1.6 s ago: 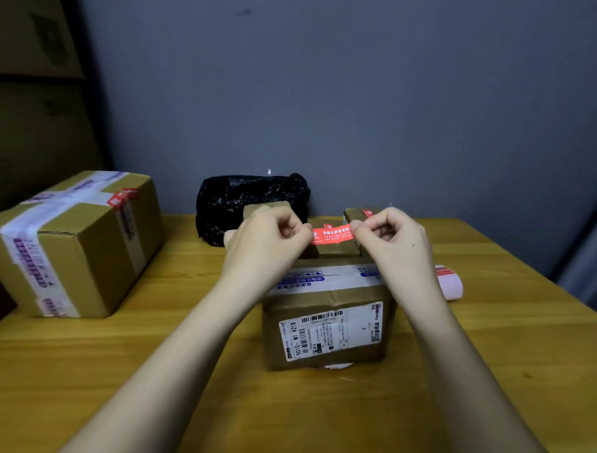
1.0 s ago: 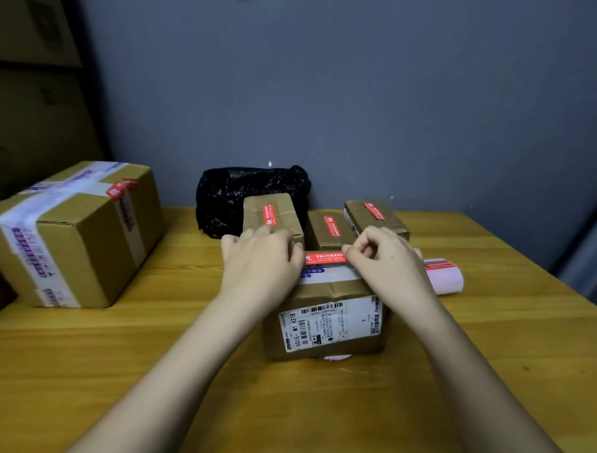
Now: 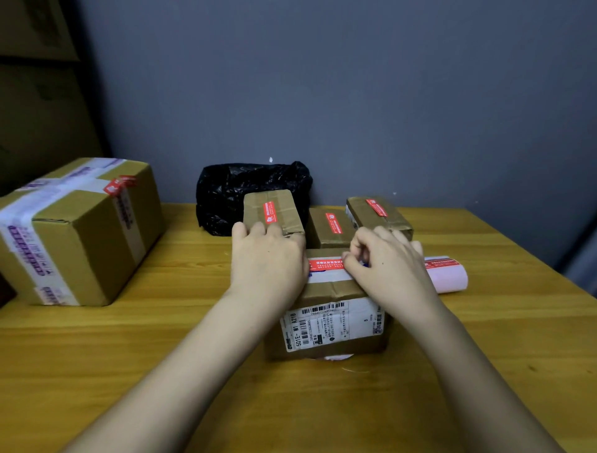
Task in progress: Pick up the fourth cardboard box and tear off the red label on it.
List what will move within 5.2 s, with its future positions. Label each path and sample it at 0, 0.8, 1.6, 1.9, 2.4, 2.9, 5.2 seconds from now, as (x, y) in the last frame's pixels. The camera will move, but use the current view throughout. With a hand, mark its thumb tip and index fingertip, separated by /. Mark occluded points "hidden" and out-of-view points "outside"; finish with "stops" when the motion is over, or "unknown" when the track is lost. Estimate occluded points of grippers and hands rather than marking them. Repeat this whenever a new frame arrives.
cardboard box with blue-printed white tape: (327, 305) (327, 305) (327, 305) (327, 305) (328, 306) (328, 288) (328, 242)
torn red label: (339, 358) (339, 358) (339, 358) (339, 358) (339, 358) hidden (361, 229)
red tape sticker: (326, 264) (322, 266) (322, 266) (322, 266) (322, 266) (312, 238) hidden
left hand: (303, 240)/(292, 238) (284, 247)/(296, 230) (305, 308)/(303, 279) (305, 305)/(299, 253) (328, 309)/(326, 246) (338, 270)/(322, 211) (275, 167)/(285, 174)
right hand: (345, 246)/(356, 255) (371, 242)/(349, 235) (350, 290)/(341, 256) (356, 279)/(351, 237) (349, 315)/(352, 235) (340, 260)/(338, 197) (390, 170)/(368, 188)

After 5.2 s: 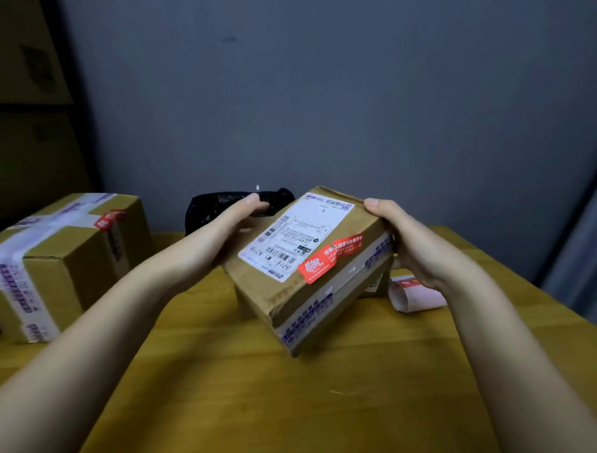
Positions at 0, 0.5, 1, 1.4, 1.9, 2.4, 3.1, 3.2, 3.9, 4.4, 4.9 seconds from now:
cardboard box with blue-printed white tape: (310, 266) (326, 249) (319, 258) (320, 267) (321, 272) (321, 272) (326, 273) (327, 273) (330, 281) (327, 308) (306, 338)
torn red label: (331, 256) (339, 222) (320, 216) (317, 220) (317, 225) (320, 228) (326, 233) (326, 233) (341, 228) (354, 223) (332, 240)
left hand: (258, 199)/(268, 204) (301, 317)/(281, 219) (283, 304)/(260, 214) (281, 315)/(259, 219) (281, 320)/(262, 224) (286, 317)/(265, 229) (287, 320)/(272, 231) (287, 321)/(273, 233) (291, 324)/(275, 236) (274, 360)/(259, 260) (255, 358)/(245, 279)
right hand: (361, 199)/(344, 216) (385, 188)/(359, 218) (367, 219)/(365, 193) (355, 221)/(351, 205) (356, 222)/(353, 215) (359, 225)/(356, 225) (360, 223)/(355, 228) (356, 220)/(359, 223) (333, 225)/(367, 213) (349, 222)/(381, 206) (327, 238)/(352, 221)

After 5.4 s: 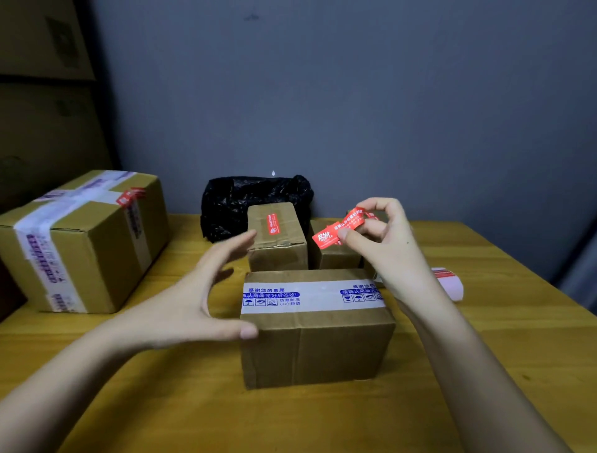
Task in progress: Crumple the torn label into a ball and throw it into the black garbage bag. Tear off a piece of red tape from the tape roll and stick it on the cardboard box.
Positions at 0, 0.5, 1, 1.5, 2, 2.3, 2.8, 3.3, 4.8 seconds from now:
torn red label: (340, 229) (321, 193) (312, 152) (300, 149) (290, 159) (270, 148) (254, 158) (253, 189) hidden
left hand: (262, 328)/(262, 227) (316, 199)/(318, 197) (304, 164)/(304, 163) (299, 154)/(300, 152) (287, 152)/(266, 142) (270, 148)/(265, 146) (253, 159)/(251, 154) (253, 185)/(246, 191) (470, 200)/(446, 197)
right hand: (336, 229)/(355, 206) (320, 196)/(326, 164) (312, 160)/(325, 141) (302, 153)/(299, 148) (295, 151)/(292, 149) (271, 144)/(271, 140) (257, 155)/(262, 144) (285, 162)/(287, 155) (460, 215)/(456, 228)

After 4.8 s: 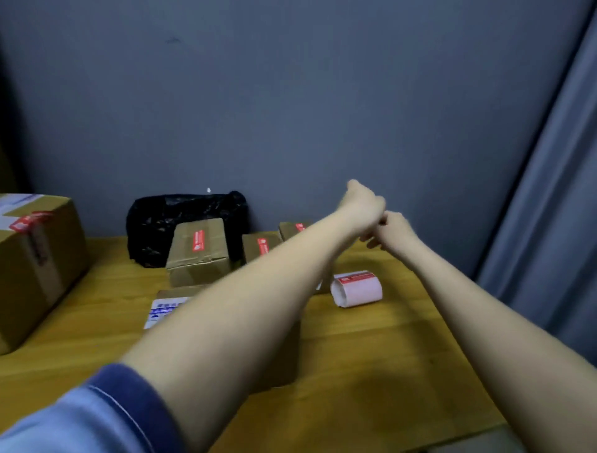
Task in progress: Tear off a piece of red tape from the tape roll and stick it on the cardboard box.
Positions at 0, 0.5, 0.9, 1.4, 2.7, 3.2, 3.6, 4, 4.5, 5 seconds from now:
pink roll of red tape stickers: (356, 289) (353, 282) (368, 284) (368, 282) (362, 285) (360, 285) (367, 285) (373, 275) (354, 284) (354, 284)
red tape sticker: hidden hidden (373, 275) (370, 272) (362, 273) (365, 267) (379, 268) (388, 261) (402, 228) (269, 234)
left hand: (369, 207)/(354, 206) (374, 275)/(351, 275) (364, 292)/(358, 266) (365, 289)/(361, 262) (367, 286)/(359, 266) (372, 287)/(362, 267) (374, 294)/(352, 268) (386, 265)/(376, 261) (377, 216)/(372, 226) (255, 220)/(245, 232)
right hand: (368, 221)/(365, 233) (368, 276)/(375, 274) (382, 279)/(378, 268) (378, 281)/(378, 268) (375, 277)/(376, 267) (382, 269)/(385, 262) (397, 268)/(399, 259) (405, 263)/(410, 256) (423, 224)/(430, 217) (304, 225)/(308, 218)

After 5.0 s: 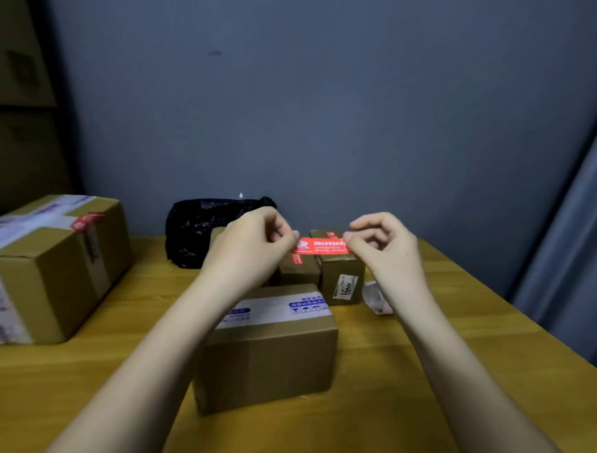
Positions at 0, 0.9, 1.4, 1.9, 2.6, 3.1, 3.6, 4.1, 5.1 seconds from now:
cardboard box with blue-printed white tape: (271, 346) (271, 346) (271, 346) (271, 346) (271, 346) (271, 346) (271, 346) (254, 340) (141, 283)
red tape sticker: (322, 247) (249, 302) (247, 306) (256, 304) (256, 304) (256, 304) (256, 304) (245, 309) (126, 249)
left hand: (299, 229)/(289, 241) (245, 284)/(234, 290) (246, 288)/(236, 289) (234, 285)/(232, 280) (241, 358)/(230, 314) (253, 355)/(248, 293) (247, 362)/(248, 273) (220, 372)/(234, 280) (147, 277)/(100, 245)
right hand: (346, 236)/(350, 229) (280, 288)/(281, 282) (279, 300)/(281, 293) (300, 287)/(299, 283) (268, 344)/(280, 278) (281, 355)/(297, 271) (284, 314)/(293, 268) (272, 284)/(278, 267) (186, 210)/(195, 199)

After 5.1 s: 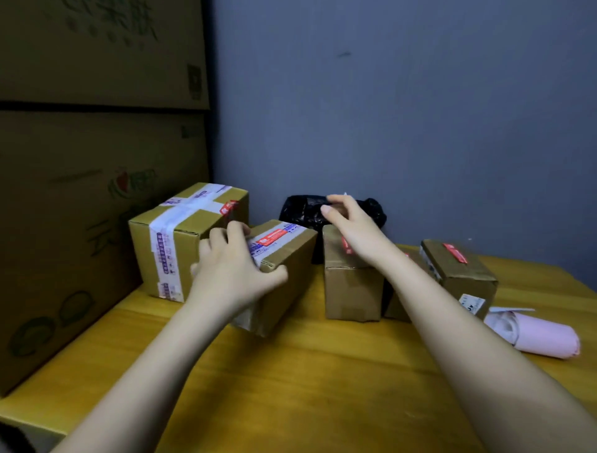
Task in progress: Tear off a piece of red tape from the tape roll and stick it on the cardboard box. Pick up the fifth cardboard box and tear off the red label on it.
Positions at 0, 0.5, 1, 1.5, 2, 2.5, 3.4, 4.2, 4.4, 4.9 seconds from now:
cardboard box with blue-printed white tape: (277, 269) (292, 265) (292, 263) (289, 277) stops
large cardboard box with crossed white tape: (187, 238) (187, 238) (187, 238) (187, 238) (187, 238) (194, 235) (207, 184) (431, 161) (476, 180) (498, 211)
red tape sticker: (271, 237) (292, 240) (294, 238) (292, 238) (292, 238) (292, 238) (292, 238) (292, 238) hidden hidden
left hand: (288, 266)/(249, 231) (313, 264)/(268, 241) (321, 264)/(271, 238) (287, 232)/(272, 214) (211, 221)/(154, 187) (220, 236)/(139, 197) (212, 173)/(127, 129) (346, 114)/(351, 149) (357, 122)/(366, 171) (395, 153)/(411, 208)
right hand: (319, 207)/(323, 197) (327, 278)/(344, 233) (332, 274)/(346, 246) (326, 251)/(338, 232) (251, 197)/(258, 187) (230, 183)/(255, 191) (268, 152)/(271, 152) (529, 163)/(529, 146) outside/(588, 164) outside

